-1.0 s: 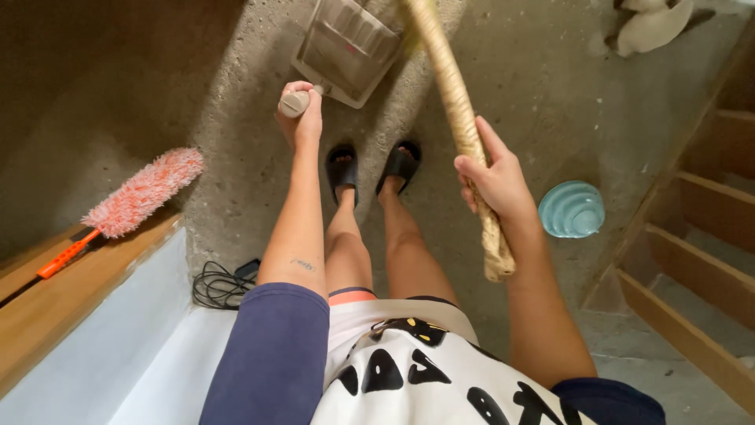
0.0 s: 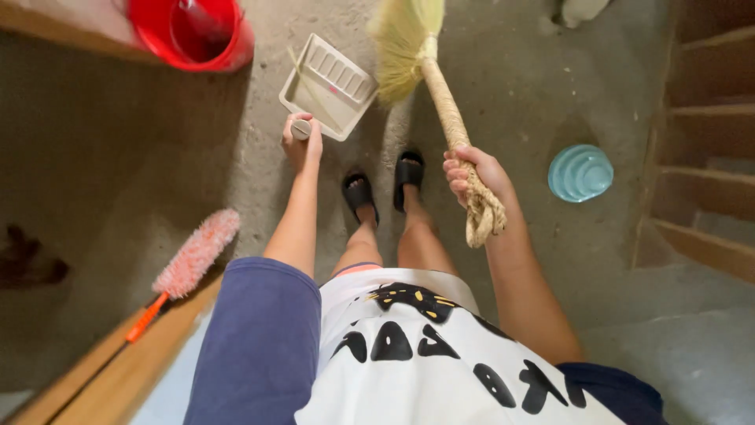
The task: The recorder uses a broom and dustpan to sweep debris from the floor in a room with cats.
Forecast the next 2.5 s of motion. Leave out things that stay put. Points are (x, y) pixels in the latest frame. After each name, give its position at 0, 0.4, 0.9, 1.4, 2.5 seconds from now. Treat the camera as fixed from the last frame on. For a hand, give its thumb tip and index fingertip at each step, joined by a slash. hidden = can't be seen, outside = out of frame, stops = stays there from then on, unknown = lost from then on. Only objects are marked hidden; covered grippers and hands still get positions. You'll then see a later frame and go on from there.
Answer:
straw broom with woven handle: (431, 68) (568, 111) outside outside outside
beige long-handled dustpan: (328, 86) (443, 74) (637, 47) (735, 17) outside
left hand: (311, 120)/(307, 117) (415, 86)/(402, 72) (612, 39)/(605, 10) outside outside
right hand: (459, 149)/(451, 156) (575, 160)/(568, 169) outside outside outside

